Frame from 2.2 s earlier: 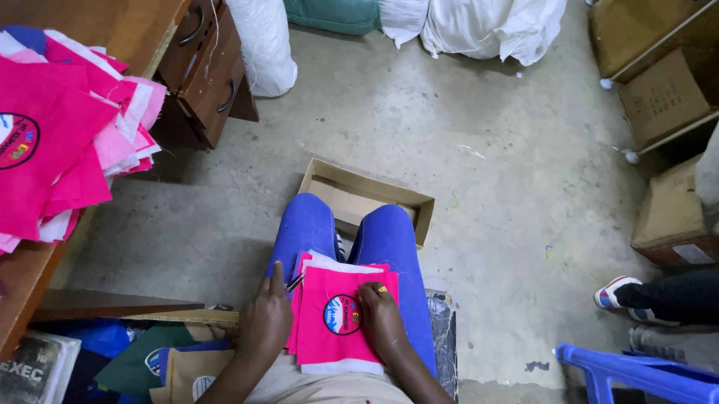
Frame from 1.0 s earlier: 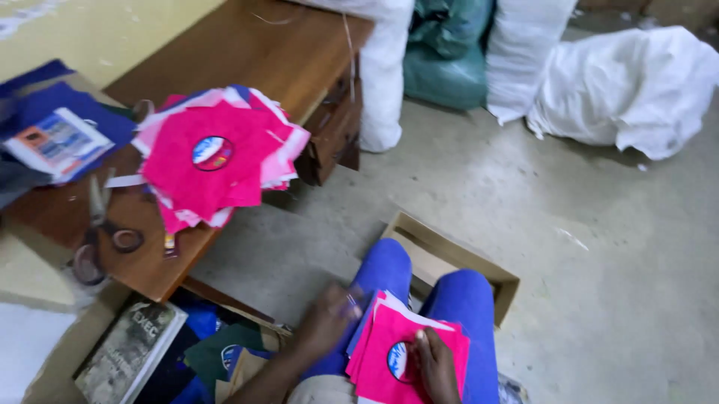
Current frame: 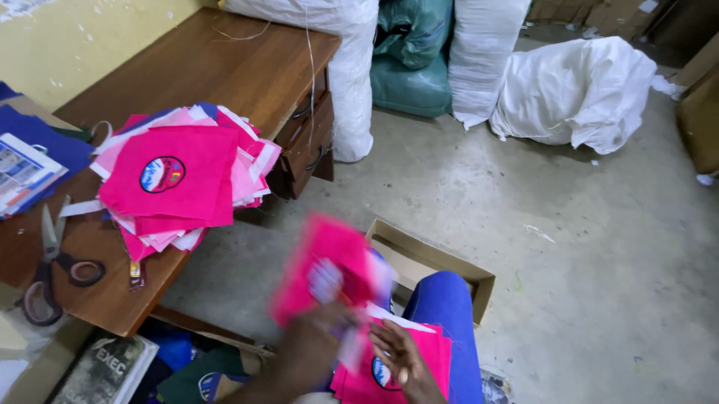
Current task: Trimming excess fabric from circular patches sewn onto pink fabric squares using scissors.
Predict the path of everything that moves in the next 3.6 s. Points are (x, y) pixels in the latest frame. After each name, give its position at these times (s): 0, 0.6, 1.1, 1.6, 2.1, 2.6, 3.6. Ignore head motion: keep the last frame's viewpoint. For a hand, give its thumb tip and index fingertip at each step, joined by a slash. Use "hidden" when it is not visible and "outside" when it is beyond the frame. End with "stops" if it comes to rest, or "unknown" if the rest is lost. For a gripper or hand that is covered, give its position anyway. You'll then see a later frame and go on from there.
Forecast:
pink fabric square with round patch: (326, 281) (399, 352) (418, 342) (421, 349) (422, 357) stops
small thread snips: (258, 244) (357, 320) (417, 348) (420, 354) (415, 348) (414, 354) (413, 348)
left hand: (336, 331)/(349, 316) (377, 316)/(382, 293) (416, 363)/(415, 331) (418, 368)/(418, 337) (411, 363)/(411, 332) stops
right hand: (401, 366)/(384, 331) (429, 350)/(426, 335) (443, 352)/(446, 329) (441, 359)/(443, 340) (441, 365)/(451, 341) (446, 370)/(456, 341) (453, 378)/(447, 347)

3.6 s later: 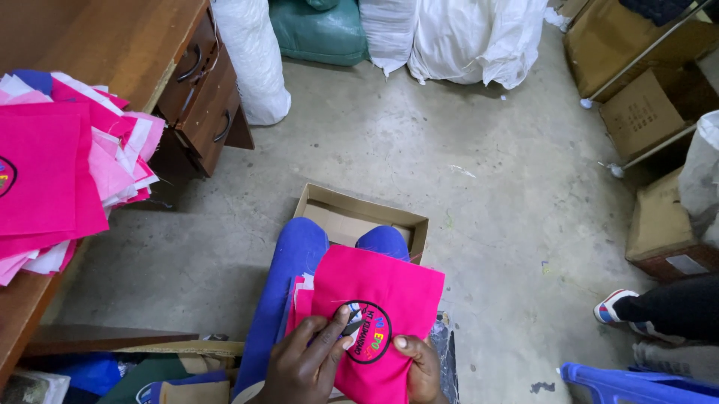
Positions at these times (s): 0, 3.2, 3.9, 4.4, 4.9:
pink fabric square with round patch: (371, 323) hidden (373, 332) (374, 340) (372, 341)
left hand: (346, 339)/(343, 310) (362, 332)/(350, 307) (329, 331)/(349, 315) (336, 335)/(347, 311) (336, 335)/(347, 313)

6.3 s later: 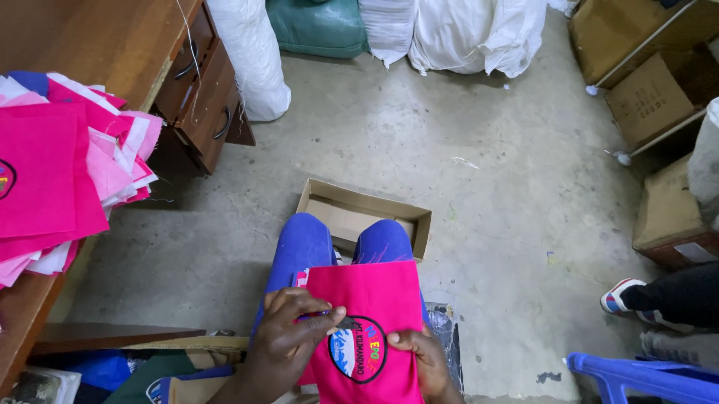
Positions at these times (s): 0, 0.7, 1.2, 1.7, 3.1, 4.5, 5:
pink fabric square with round patch: (362, 337) (368, 333) (370, 331) (371, 330) (377, 329) (375, 316) (376, 315)
small thread snips: (336, 321) (339, 333) (338, 332) (344, 325) (344, 321) (358, 335) (357, 333)
left hand: (325, 322)/(341, 308) (335, 338)/(341, 313) (334, 337)/(341, 311) (343, 332)/(343, 311) (339, 327)/(344, 304) (355, 343)/(364, 322) (352, 339)/(359, 317)
right hand: (390, 334)/(387, 328) (399, 336)/(392, 329) (402, 341)/(395, 335) (401, 344)/(394, 338) (405, 346)/(394, 338) (397, 310)/(389, 294) (397, 313)/(391, 298)

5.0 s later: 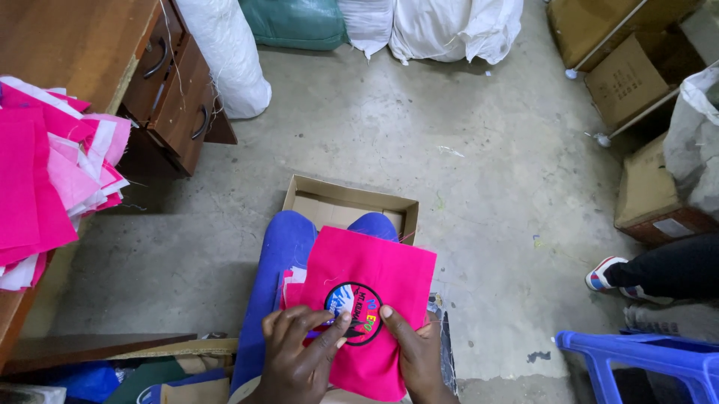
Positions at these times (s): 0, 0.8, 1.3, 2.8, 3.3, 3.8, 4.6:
pink fabric square with round patch: (363, 311) (360, 315) (358, 317) (334, 313) (340, 326) (345, 315) (359, 314)
small thread snips: (344, 330) (339, 324) (336, 324) hidden (320, 341) (291, 341) (310, 338)
left hand: (339, 336)/(345, 314) (335, 327)/(341, 309) (333, 327)/(339, 310) outside (319, 343)/(315, 327) (283, 349)/(286, 321) (304, 349)/(307, 320)
right hand: (384, 308)/(378, 293) (375, 312)/(368, 296) (370, 313)/(363, 296) (359, 315)/(358, 290) (349, 323)/(341, 298) (381, 306)/(361, 298) (390, 304)/(362, 294)

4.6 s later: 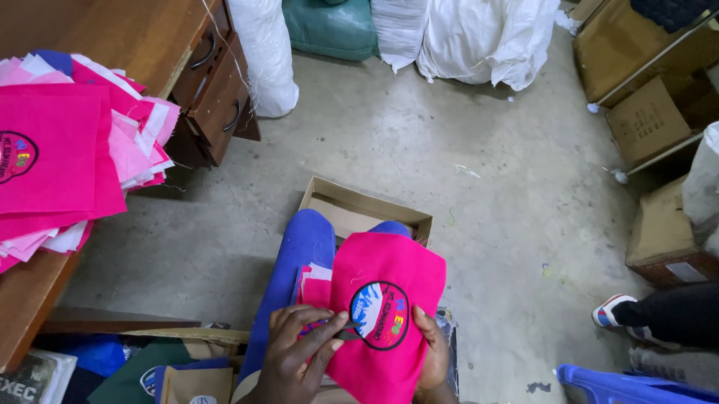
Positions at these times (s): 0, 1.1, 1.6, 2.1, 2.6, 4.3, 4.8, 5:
pink fabric square with round patch: (382, 315) (373, 319) (375, 325) (380, 318) (377, 317) hidden (432, 295) (436, 298)
small thread snips: (344, 330) (335, 315) (344, 320) (341, 317) (339, 315) outside hidden hidden
purple lighter: hidden hidden hidden hidden hidden hidden outside (70, 358)
left hand: (337, 340)/(343, 312) (328, 321)/(330, 301) (332, 322)/(340, 305) (330, 324)/(333, 300) (330, 323)/(334, 299) (6, 329)/outside outside unknown

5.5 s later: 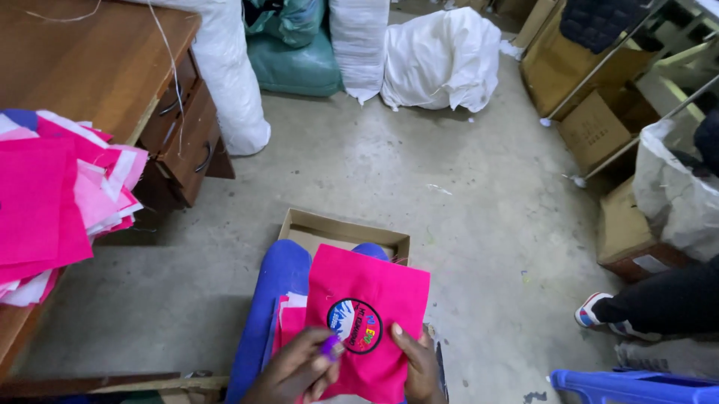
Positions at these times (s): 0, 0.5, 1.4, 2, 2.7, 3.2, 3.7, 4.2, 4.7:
purple lighter: (331, 347) (337, 339) (346, 338) (346, 337) (329, 319) (324, 319) (341, 326) (351, 334) (350, 334)
left hand: (320, 362)/(332, 348) (336, 325)/(340, 353) (344, 325)/(348, 351) (345, 323)/(350, 350) (326, 305)/(332, 333) (319, 301)/(320, 333) (338, 316)/(340, 339) (350, 324)/(346, 352) (349, 324)/(342, 353)
right hand: (395, 325)/(387, 309) (381, 335)/(381, 316) (385, 333)/(380, 316) (380, 344)/(381, 319) (379, 347)/(380, 323) (395, 335)/(395, 314) (401, 323)/(395, 306) stops

